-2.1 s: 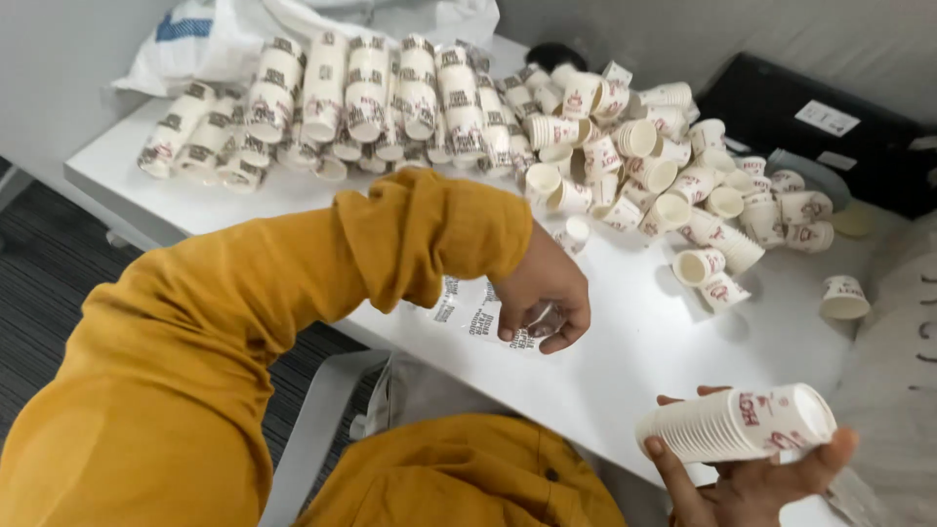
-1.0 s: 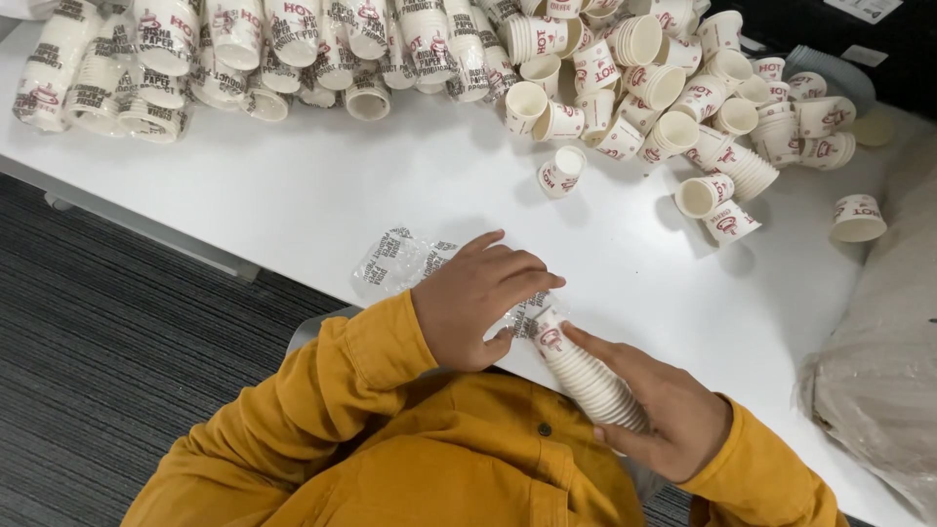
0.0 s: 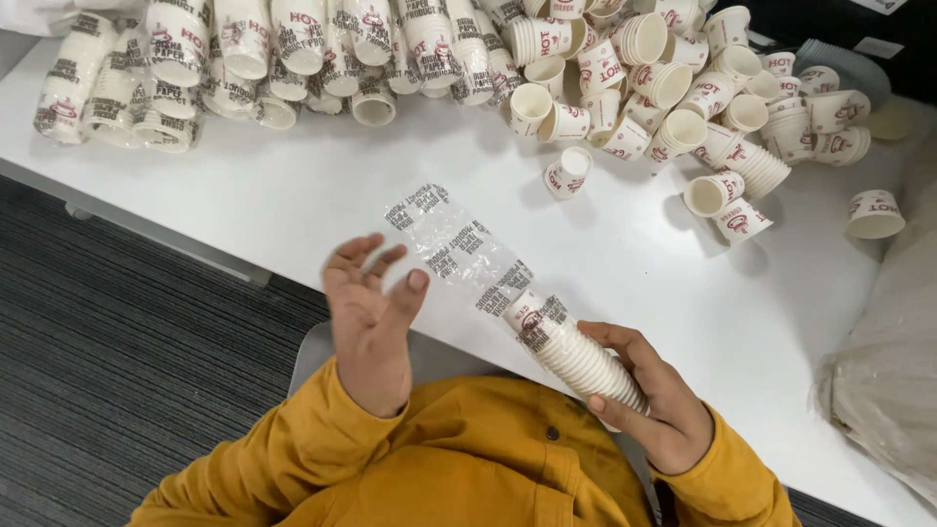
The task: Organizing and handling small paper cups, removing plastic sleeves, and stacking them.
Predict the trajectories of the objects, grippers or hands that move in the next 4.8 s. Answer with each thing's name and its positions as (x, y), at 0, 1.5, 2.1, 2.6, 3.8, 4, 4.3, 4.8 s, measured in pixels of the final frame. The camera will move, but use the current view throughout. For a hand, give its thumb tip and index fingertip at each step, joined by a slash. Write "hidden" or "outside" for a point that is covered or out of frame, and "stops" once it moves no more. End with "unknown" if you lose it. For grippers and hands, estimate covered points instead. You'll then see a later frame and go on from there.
tall stack of paper cups: (575, 356) (546, 328) (584, 329) (565, 322) (567, 278) (539, 279) (528, 276) (555, 294)
clear printed plastic sleeve: (471, 261) (532, 262) (582, 303) (566, 328) (567, 278) (537, 276) (527, 273) (555, 292)
left hand: (421, 278)/(381, 248) (559, 380)/(579, 330) (578, 433)/(583, 350) (594, 373)/(601, 320) (577, 324)/(593, 326) (566, 316)/(601, 326) (554, 314)/(601, 315) (556, 335)/(600, 345)
right hand: (595, 399)/(582, 332) (545, 388)/(615, 313) (560, 398)/(606, 350) (604, 351)/(642, 362) (572, 357)/(607, 365) (571, 369)/(581, 359) (562, 373)/(556, 352) (631, 371)/(670, 333)

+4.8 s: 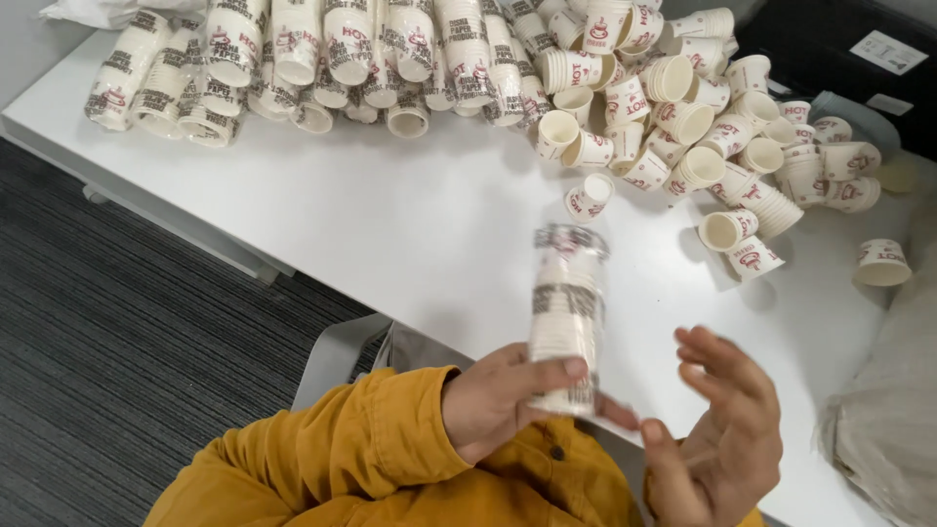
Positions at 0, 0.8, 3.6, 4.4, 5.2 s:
tall stack of paper cups: (567, 322) (488, 60) outside stops
clear printed plastic sleeve: (567, 319) (488, 60) outside stops
empty clear printed plastic sleeve: hidden hidden hidden (617, 194) (604, 232)
left hand: (578, 364)/(615, 377) (430, 80)/(473, 71) outside (607, 216)/(606, 175) (576, 256)/(585, 202)
right hand: (645, 407)/(689, 373) (518, 197)/(522, 142) (678, 324)/(686, 307) (649, 255)/(662, 194) (688, 220)/(683, 168)

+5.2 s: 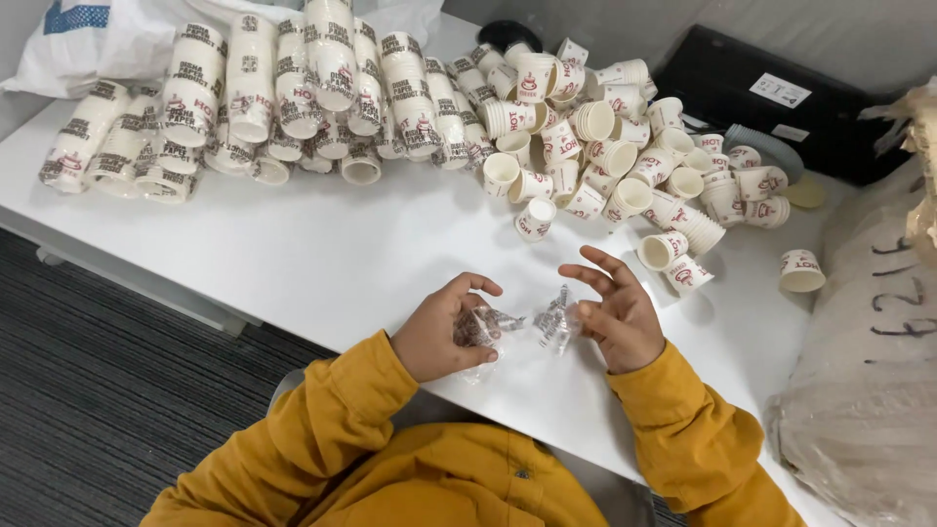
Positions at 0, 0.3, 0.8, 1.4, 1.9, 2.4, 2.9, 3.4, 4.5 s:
empty clear printed plastic sleeve: (520, 325) (538, 317) (517, 287) (525, 306) (509, 325) (479, 364) (365, 240) (347, 213) (345, 215)
small white paper cup with red print: (534, 220) (534, 220) (534, 220) (534, 220) (534, 220) (534, 220) (534, 220) (534, 220) (554, 224)
left hand: (495, 356)/(497, 296) (467, 338)/(471, 285) (434, 288)/(426, 283) (461, 316)/(455, 280) (448, 343)/(433, 301) (510, 352)/(507, 309) (337, 209)/(333, 182) (376, 244)/(353, 211) (551, 249)/(557, 204)
right hand: (596, 307)/(585, 250) (610, 291)/(620, 246) (592, 316)/(585, 257) (599, 330)/(591, 271) (608, 294)/(608, 268) (546, 302)/(554, 261) (547, 311)/(548, 275) (546, 310)/(548, 277) (574, 283)/(591, 236)

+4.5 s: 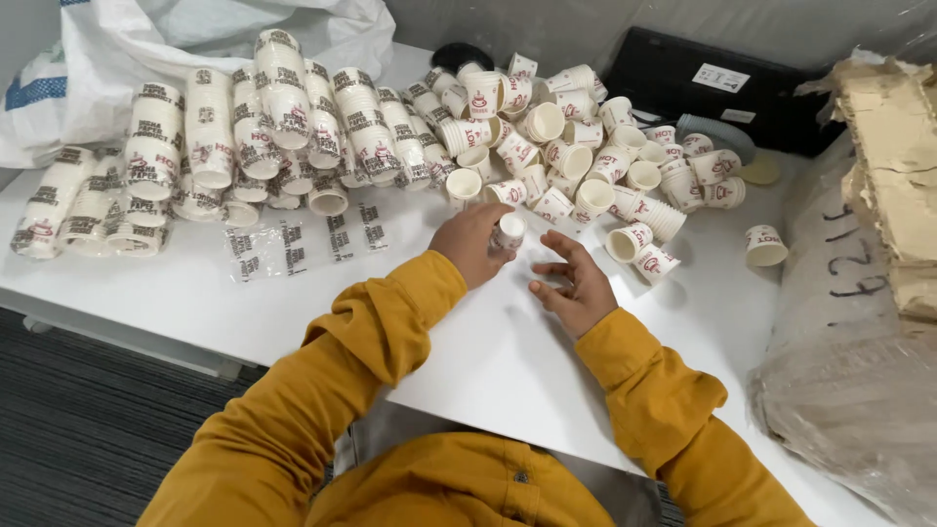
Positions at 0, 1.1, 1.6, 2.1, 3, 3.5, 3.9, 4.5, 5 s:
small white paper cup with red print: (507, 233) (533, 237) (546, 260) (519, 335) (485, 372) stops
small white paper cup with red print: hidden hidden (504, 224) (509, 225) (509, 225) (510, 236) (514, 246) (516, 350) (508, 363)
left hand: (511, 256)/(510, 212) (517, 257)/(502, 219) (503, 232)/(490, 220) (513, 343)/(522, 300) (513, 273)/(502, 242) (506, 251)/(503, 224) (511, 260)/(512, 230) (497, 362)/(506, 339) (488, 369)/(501, 353)
right hand: (535, 286)/(547, 239) (537, 246)/(546, 218) (568, 260)/(566, 222) (537, 355)/(532, 302) (552, 301)/(550, 280) (532, 271)/(529, 237) (527, 265)/(534, 240) (543, 371)/(533, 328) (530, 378)/(524, 346)

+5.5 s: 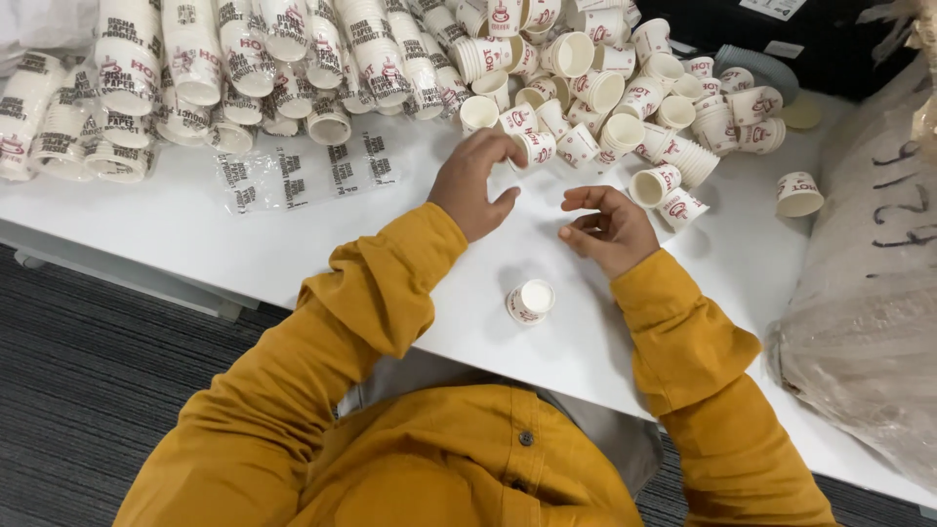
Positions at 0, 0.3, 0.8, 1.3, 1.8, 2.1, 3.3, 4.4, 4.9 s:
small white paper cup with red print: (536, 148) (538, 147) (575, 197) (596, 208) (547, 271) (532, 290) (527, 301) (518, 304) (518, 304)
small white paper cup with red print: hidden hidden (554, 201) (523, 169) (516, 165) (516, 165) (516, 165) (521, 205) (542, 277)
left hand: (514, 192)/(519, 161) (531, 183)/(538, 140) (558, 229)/(548, 180) (545, 184)/(522, 155) (531, 288)/(554, 250) (517, 305)/(531, 279) (508, 317)/(524, 296) (522, 225)/(524, 178) (522, 285)/(543, 248)
right hand: (562, 239)/(566, 209) (560, 233)/(568, 193) (586, 198)/(584, 175) (615, 205)/(622, 176) (566, 297)/(572, 256) (552, 324)/(552, 272) (548, 330)/(550, 304) (539, 225)/(541, 189) (566, 298)/(561, 248)

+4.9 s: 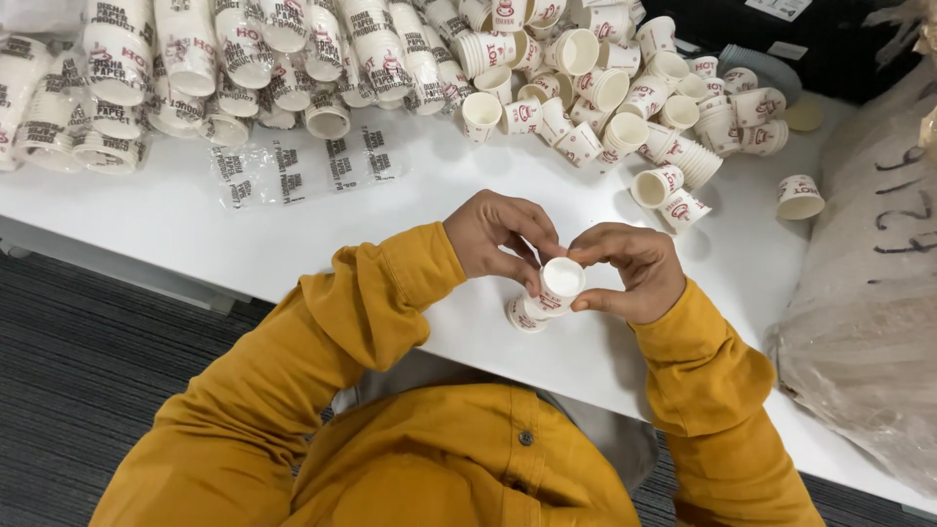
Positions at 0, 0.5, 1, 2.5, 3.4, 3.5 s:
small white paper cup with red print: (558, 284) (548, 305) (535, 307) stops
small white paper cup with red print: (656, 186) (656, 186) (656, 186) (518, 194) (573, 201) (571, 200)
left hand: (533, 290)/(558, 253) (527, 313)/(553, 290) (510, 315)/(533, 301) (537, 222)/(539, 168) (545, 197)/(551, 199) (540, 191)/(551, 199)
right hand: (578, 305)/(575, 254) (572, 331)/(568, 296) (555, 333)/(556, 313) (540, 224)/(552, 202) (575, 211)/(593, 174) (575, 214)/(595, 179)

